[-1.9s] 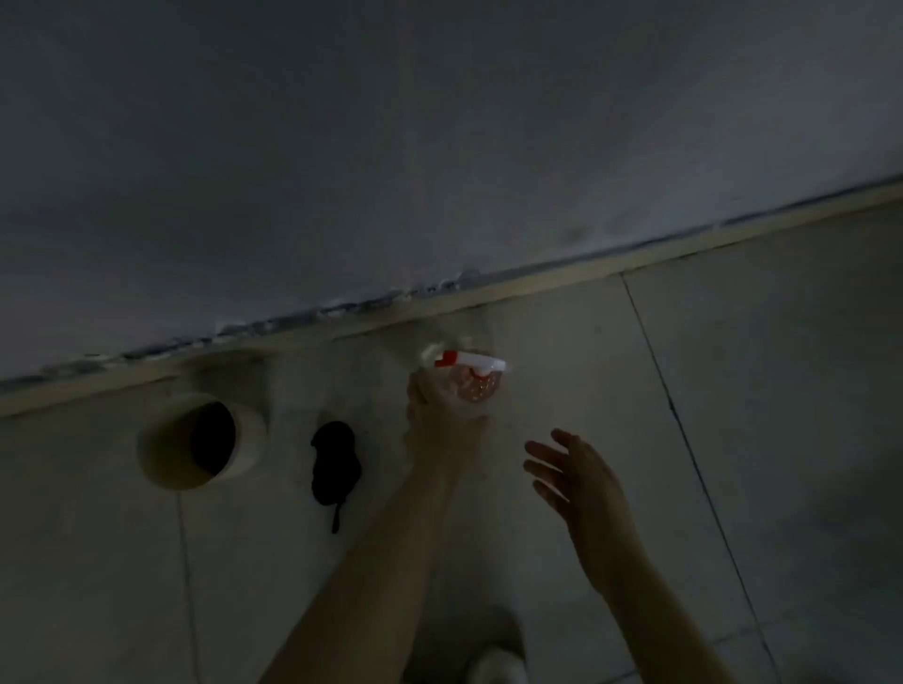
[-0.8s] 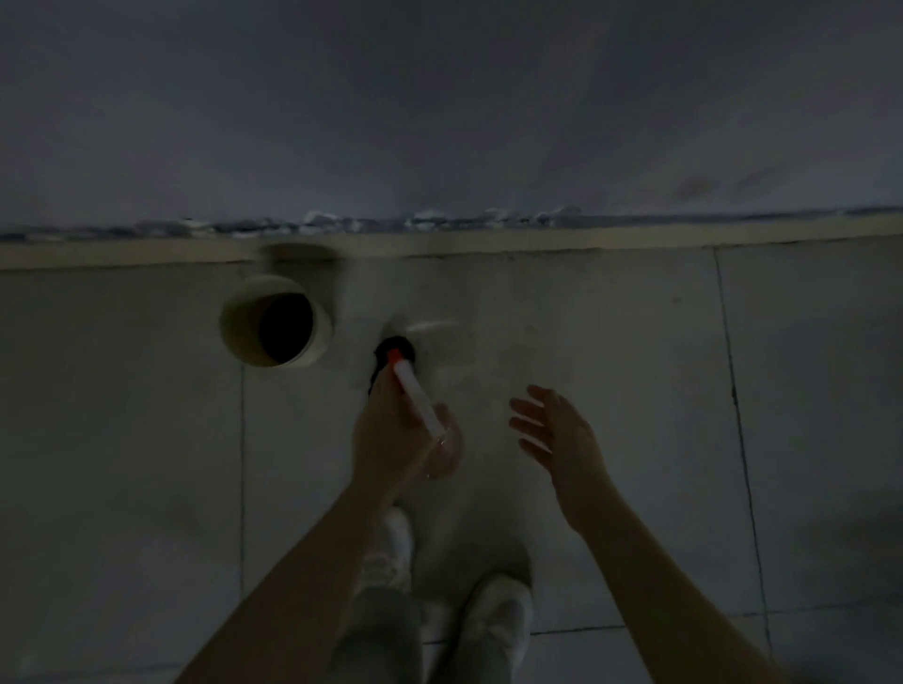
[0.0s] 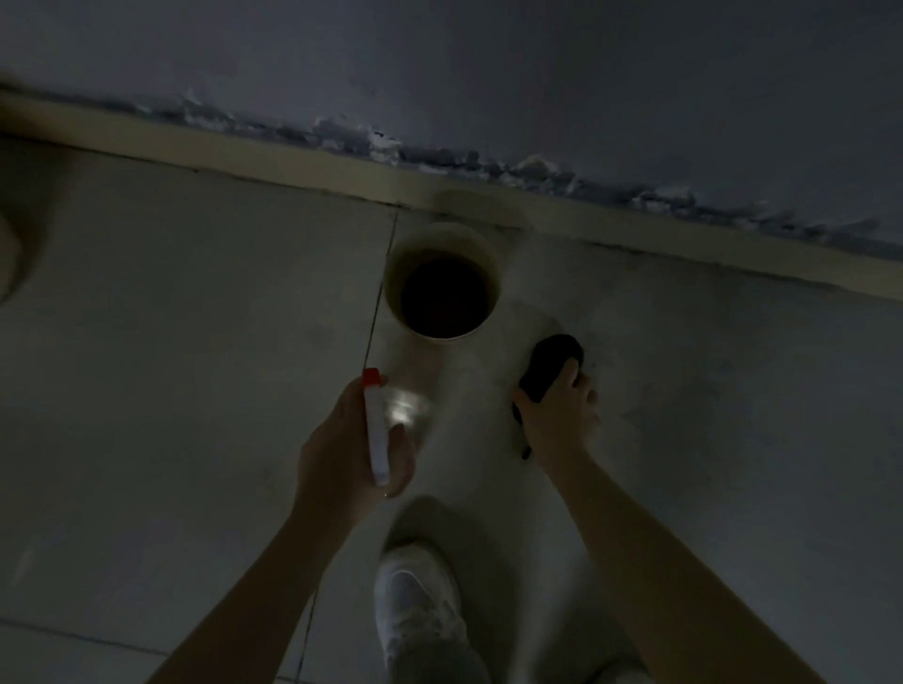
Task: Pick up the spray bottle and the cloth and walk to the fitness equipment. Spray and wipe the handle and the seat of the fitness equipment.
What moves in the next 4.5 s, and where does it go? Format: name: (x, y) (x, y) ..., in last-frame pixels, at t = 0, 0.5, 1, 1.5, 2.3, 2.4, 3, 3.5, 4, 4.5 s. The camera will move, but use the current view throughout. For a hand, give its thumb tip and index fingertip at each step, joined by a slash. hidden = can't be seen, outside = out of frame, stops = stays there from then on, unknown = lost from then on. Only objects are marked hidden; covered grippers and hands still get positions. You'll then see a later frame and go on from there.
pink spray bottle: (385, 446) (337, 504) hidden hidden hidden hidden hidden hidden hidden hidden
black cloth: (550, 367) (539, 403) hidden hidden hidden hidden hidden hidden hidden hidden
left hand: (403, 429)/(380, 380) (358, 468)/(324, 415) unknown
right hand: (518, 386)/(575, 359) (558, 414)/(557, 380) unknown

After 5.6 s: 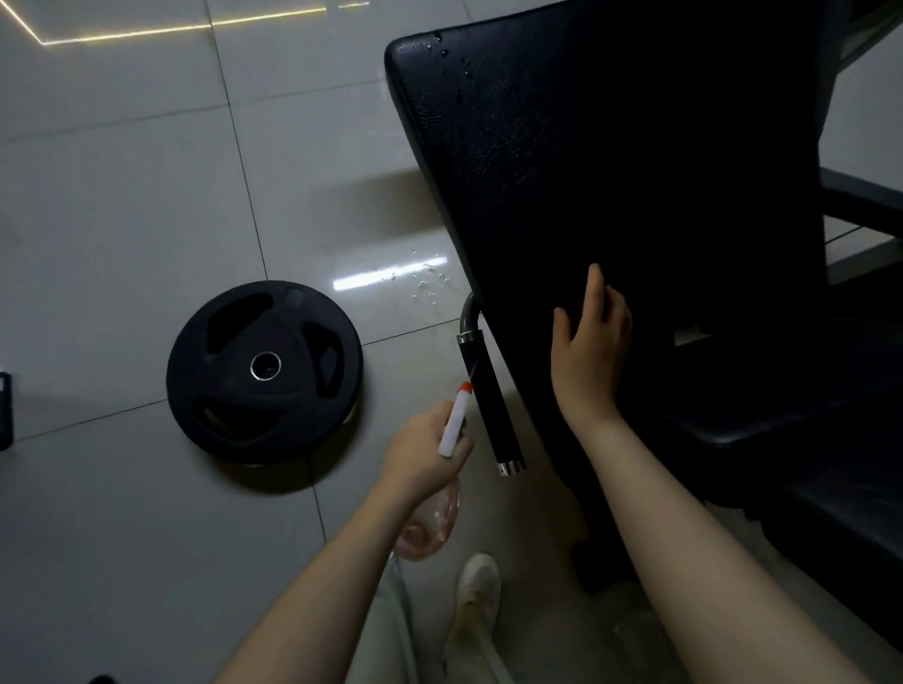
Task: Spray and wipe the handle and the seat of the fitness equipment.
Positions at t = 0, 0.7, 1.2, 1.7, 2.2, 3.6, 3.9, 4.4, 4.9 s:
pink spray bottle: (439, 487) (432, 557) (435, 578) (395, 532) (373, 518) (378, 514) (370, 511) (373, 509) (390, 513)
black cloth: (578, 299) (551, 335) (549, 395) (456, 338) (469, 398) (448, 336) (466, 402) (464, 391) (482, 419)
left hand: (467, 436)/(459, 433) (468, 496)/(456, 475) (469, 527)/(465, 498) (422, 476)/(421, 446) (400, 467)/(404, 443) (405, 467)/(406, 450) (400, 461)/(399, 450) (401, 460)/(402, 445) (417, 468)/(418, 452)
right hand: (560, 309)/(596, 267) (543, 359)/(565, 310) (544, 411)/(568, 362) (475, 367)/(460, 321) (487, 412)/(471, 393) (464, 370)/(451, 338) (486, 421)/(473, 403) (482, 408)/(469, 397) (510, 454)/(496, 421)

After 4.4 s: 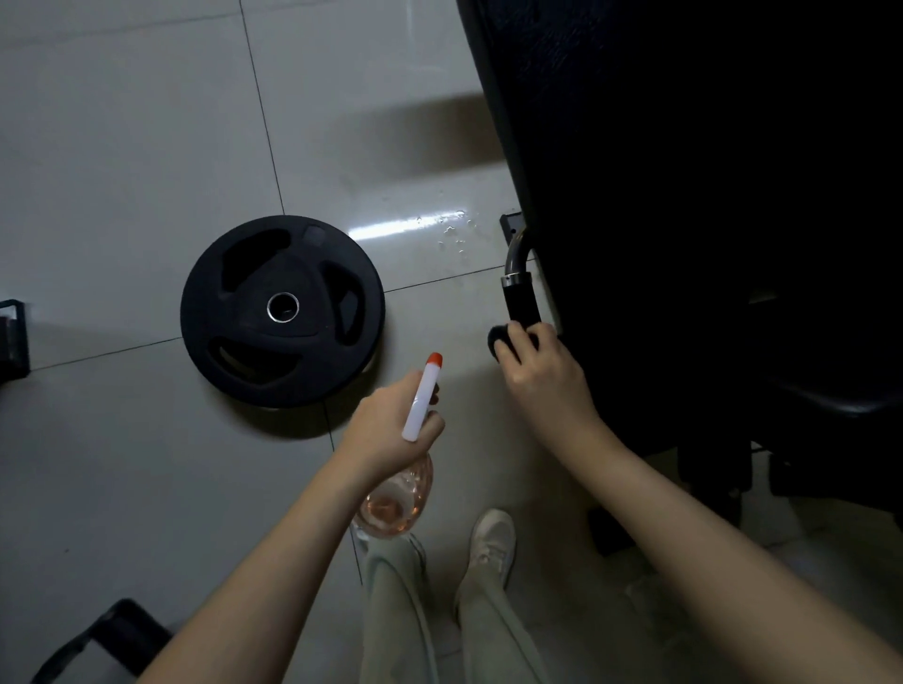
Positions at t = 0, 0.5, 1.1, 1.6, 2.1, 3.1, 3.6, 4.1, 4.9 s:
pink spray bottle: (404, 463) (422, 467) (443, 472) (445, 480) (438, 482) (421, 476) (429, 454) (423, 464) (481, 404)
black cloth: (506, 341) (524, 374) (563, 438) (543, 426) (547, 429) (558, 401) (507, 303) (508, 365) (621, 248)
left hand: (436, 411)/(436, 396) (453, 422)/(453, 405) (476, 431)/(472, 412) (481, 437)/(475, 422) (468, 441)/(469, 423) (450, 433)/(451, 410) (460, 411)/(457, 392) (456, 421)/(452, 399) (534, 332)/(522, 328)
right hand: (526, 361)/(510, 349) (553, 414)/(540, 376) (573, 473)/(579, 458) (569, 423)/(558, 413) (556, 410)/(518, 405) (556, 433)/(580, 403) (526, 332)/(527, 295) (536, 379)/(526, 361) (630, 264)/(647, 211)

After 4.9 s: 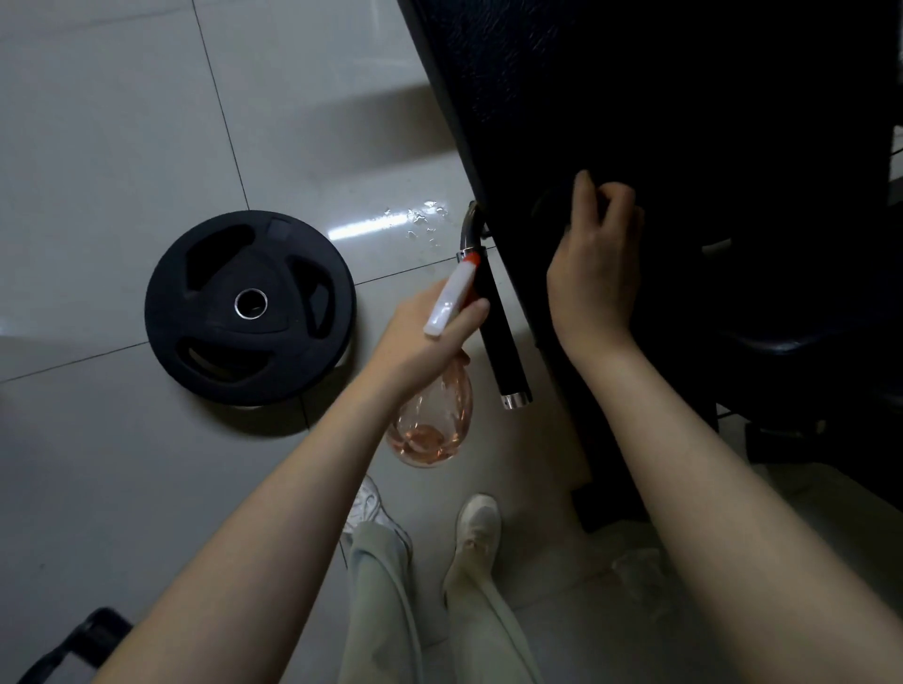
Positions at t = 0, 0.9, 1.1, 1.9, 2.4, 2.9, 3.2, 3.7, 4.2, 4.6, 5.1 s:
pink spray bottle: (437, 378) (459, 473) (459, 485) (417, 471) (398, 453) (399, 451) (398, 454) (419, 455) (429, 450) (418, 410) (418, 328)
black cloth: (567, 213) (584, 211) (582, 214) (478, 206) (471, 229) (509, 288) (524, 322) (547, 381) (558, 409) (559, 206) (564, 187)
left hand: (485, 302)/(475, 300) (521, 398)/(498, 413) (526, 421)/(503, 427) (479, 403)/(452, 413) (460, 380)/(437, 393) (464, 379)/(437, 391) (464, 387)/(442, 392) (487, 387)/(461, 398) (493, 379)/(471, 389) (483, 334)/(455, 349) (463, 234)/(468, 237)
right hand: (577, 228)/(590, 173) (567, 222)/(613, 168) (572, 217)/(611, 170) (506, 235)/(499, 208) (485, 260)/(486, 253) (517, 325)/(502, 294) (535, 362)/(524, 331) (558, 409)/(552, 389) (573, 422)/(565, 415) (539, 227)/(564, 177) (547, 207)/(577, 158)

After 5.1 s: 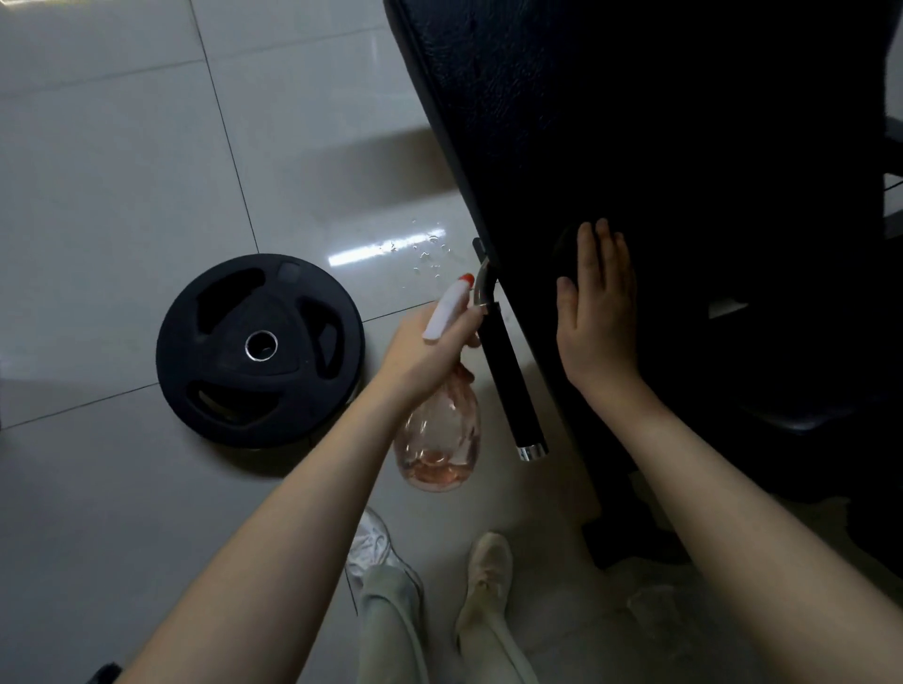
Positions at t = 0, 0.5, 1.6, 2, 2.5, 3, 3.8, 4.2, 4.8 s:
pink spray bottle: (442, 395) (426, 319) (355, 259) (347, 290) (364, 291) (336, 283) (316, 247) (329, 230) (366, 137)
black cloth: (577, 254) (560, 210) (451, 157) (445, 160) (438, 163) (431, 167) (400, 91) (383, 50) (618, 20)
left hand: (483, 303)/(489, 307) (449, 214)/(452, 210) (372, 160)/(373, 161) (356, 182)/(358, 191) (384, 183)/(388, 204) (345, 168)/(346, 185) (334, 135)/(341, 143) (353, 109)/(358, 113) (436, 3)/(427, 34)
right hand: (563, 275)/(589, 226) (547, 232)/(576, 181) (454, 198)/(436, 184) (453, 233)/(456, 208) (485, 266)/(489, 260) (441, 149)/(467, 178) outside/(384, 2) (429, 59)/(416, 70) (618, 57)/outside

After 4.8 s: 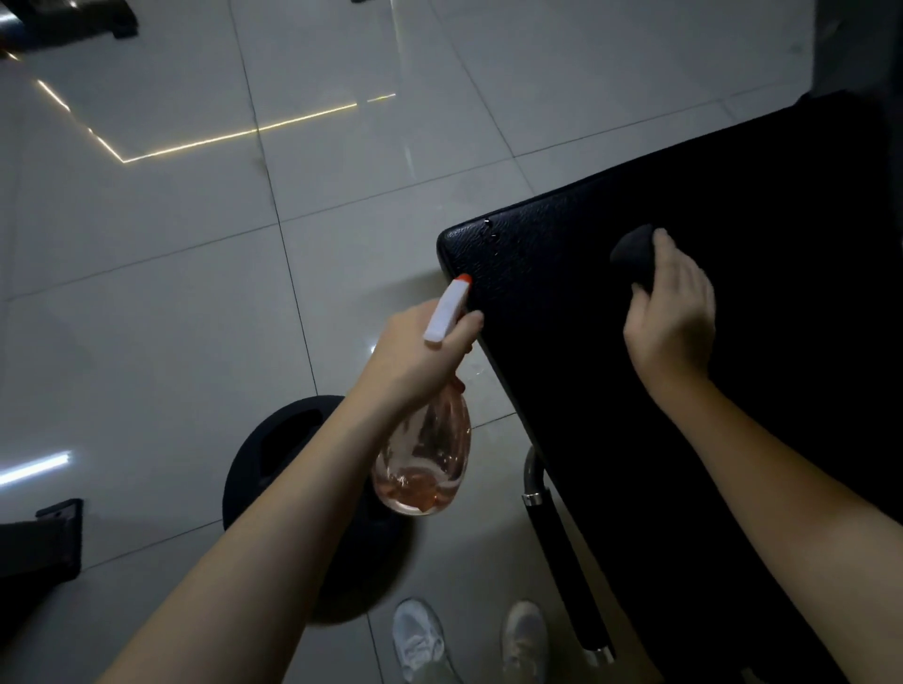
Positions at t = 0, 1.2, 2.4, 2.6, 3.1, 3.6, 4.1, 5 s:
pink spray bottle: (429, 409) (634, 298) (754, 201) (739, 200) (764, 183) (760, 189) (761, 189) (687, 195)
black cloth: (636, 257) (802, 244) (851, 217) (863, 189) (811, 165) (847, 114) (849, 112) (756, 146)
left hand: (484, 311)/(476, 316) (720, 193)/(696, 244) (824, 114)/(795, 142) (812, 117)/(776, 135) (832, 102)/(779, 138) (811, 123)/(783, 137) (815, 120)/(785, 136) (706, 131)/(725, 123)
right hand: (640, 285)/(667, 235) (800, 266)/(834, 221) (830, 235)/(879, 208) (854, 195)/outside (809, 184)/(831, 143) (851, 130)/(875, 93) (849, 115)/(869, 82) (766, 168)/(775, 116)

